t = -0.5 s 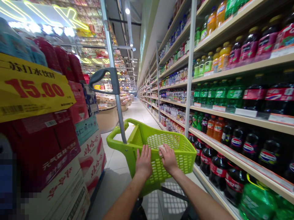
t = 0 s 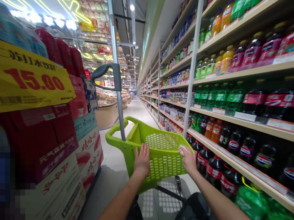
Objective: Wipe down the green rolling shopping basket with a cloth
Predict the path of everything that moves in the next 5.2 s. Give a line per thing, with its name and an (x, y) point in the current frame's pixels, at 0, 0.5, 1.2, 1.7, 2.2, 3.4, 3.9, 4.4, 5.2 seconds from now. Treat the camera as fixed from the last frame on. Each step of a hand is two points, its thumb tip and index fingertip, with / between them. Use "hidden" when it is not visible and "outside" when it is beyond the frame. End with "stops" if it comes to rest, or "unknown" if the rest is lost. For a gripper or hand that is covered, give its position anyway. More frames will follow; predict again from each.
small white cloth: (181, 149) (181, 149) (161, 150) (148, 149) (112, 100) (123, 154) (136, 147) (148, 150) (164, 149)
right hand: (185, 156)/(180, 149) (186, 156)/(181, 149) (166, 155)/(160, 148) (152, 153)/(147, 146) (113, 107)/(109, 99) (126, 161)/(122, 156) (137, 157)/(135, 150) (149, 158)/(147, 152) (169, 159)/(164, 152)

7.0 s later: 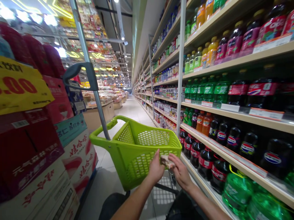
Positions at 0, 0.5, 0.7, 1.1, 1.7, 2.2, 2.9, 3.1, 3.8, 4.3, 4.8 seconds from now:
small white cloth: (166, 162) (163, 161) (178, 147) (170, 154) (158, 152) (148, 162) (152, 148) (152, 150) (147, 162) (143, 170) (144, 147)
left hand: (163, 168)/(162, 152) (161, 163)/(164, 165) (159, 168)/(159, 163) (149, 172)/(150, 161) (146, 170)/(147, 157) (142, 171)/(142, 160) (138, 164)/(138, 160) (132, 167)/(130, 159) (145, 161)/(147, 162) (145, 168)/(145, 166) (130, 160)/(131, 156)
right hand: (173, 163)/(166, 156) (169, 170)/(162, 160) (181, 154)/(176, 147) (176, 159)/(169, 152) (162, 161)/(155, 157) (153, 163)/(146, 157) (156, 156)/(148, 151) (154, 162)/(147, 157) (147, 160)/(144, 156) (147, 178)/(142, 163) (149, 155)/(142, 151)

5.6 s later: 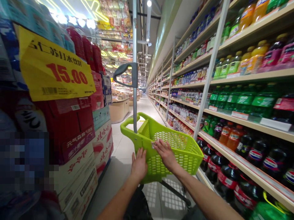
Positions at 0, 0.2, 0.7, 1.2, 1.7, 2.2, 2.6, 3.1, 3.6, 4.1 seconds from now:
small white cloth: (155, 145) (155, 163) (145, 158) (132, 150) (138, 142) (159, 146) (171, 148) (180, 159) (195, 169) (196, 168)
left hand: (143, 165)/(145, 151) (139, 165)/(142, 150) (131, 165)/(133, 150) (122, 163)/(122, 149) unknown
right hand: (160, 155)/(153, 151) (156, 165)/(151, 163) (145, 161)/(141, 158) (133, 156)/(129, 153) (141, 152)/(136, 148) (163, 156)/(158, 152) (175, 159)/(169, 154) (184, 166)/(178, 162) (197, 170)/(190, 168) (200, 169)/(192, 165)

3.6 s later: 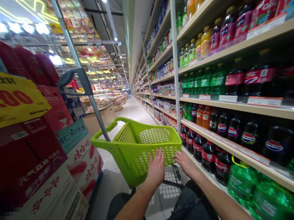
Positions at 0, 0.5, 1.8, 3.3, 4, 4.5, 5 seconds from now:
small white cloth: (175, 156) (176, 155) (137, 147) (152, 144) (160, 142) (141, 145) (123, 144)
left hand: (162, 168)/(163, 152) (156, 165)/(157, 150) (125, 159)/(127, 145) (136, 162)/(133, 145) (139, 162)/(135, 146) (106, 154)/(103, 141) (115, 157)/(113, 142)
right hand: (177, 157)/(171, 157) (179, 156)/(172, 154) (144, 147)/(138, 144) (161, 150)/(153, 145) (163, 148)/(156, 143) (145, 148)/(139, 142) (128, 148)/(119, 141)

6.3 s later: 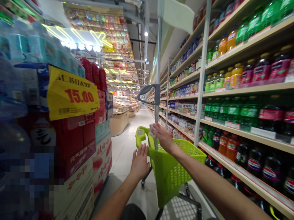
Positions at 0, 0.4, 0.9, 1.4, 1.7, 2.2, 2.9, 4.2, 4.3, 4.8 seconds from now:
green rolling shopping basket cart: (171, 162) (171, 161) (172, 159) (172, 160) (170, 160) (163, 159) (160, 163) (162, 165) stops
small white cloth: (152, 130) (157, 169) (161, 163) (159, 149) (157, 151) (179, 152) (171, 149) (177, 153) stops
left hand: (147, 163)/(147, 147) (151, 164)/(150, 148) (154, 165)/(152, 149) (152, 154)/(153, 148) (151, 155)/(152, 150) (166, 162)/(166, 148) (172, 156)/(171, 144) (177, 156)/(175, 153) (178, 153)/(175, 152) (177, 157)/(179, 151)
right hand: (156, 137)/(150, 133) (162, 172)/(155, 168) (167, 170)/(161, 163) (164, 157)/(160, 147) (162, 158)/(158, 149) (184, 158)/(176, 150) (177, 153)/(171, 143) (181, 155)/(181, 143) (182, 155)/(183, 143) (184, 156)/(185, 144)

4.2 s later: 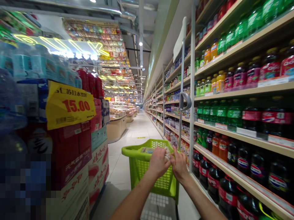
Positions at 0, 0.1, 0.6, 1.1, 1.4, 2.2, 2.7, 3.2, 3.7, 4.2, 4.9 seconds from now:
small white cloth: (168, 155) (167, 153) (168, 154) (161, 155) (145, 148) (154, 153) (141, 149) (141, 149) (147, 149) (151, 148) (163, 153)
left hand: (167, 158)/(165, 155) (168, 155)/(166, 154) (167, 159)/(170, 153) (165, 158)/(163, 152) (146, 152)/(147, 146) (150, 156)/(154, 151) (138, 155)/(142, 149) (140, 154)/(143, 148) (146, 153)/(150, 148) (152, 150)/(155, 147) (162, 156)/(165, 151)
right hand: (171, 156)/(171, 145) (172, 157)/(173, 145) (174, 158)/(174, 146) (168, 155)/(166, 149) (170, 156)/(168, 146) (174, 156)/(171, 148) (175, 158)/(173, 148) (173, 155)/(170, 154) (171, 156)/(168, 155) (172, 156)/(168, 150) (172, 157)/(171, 146)

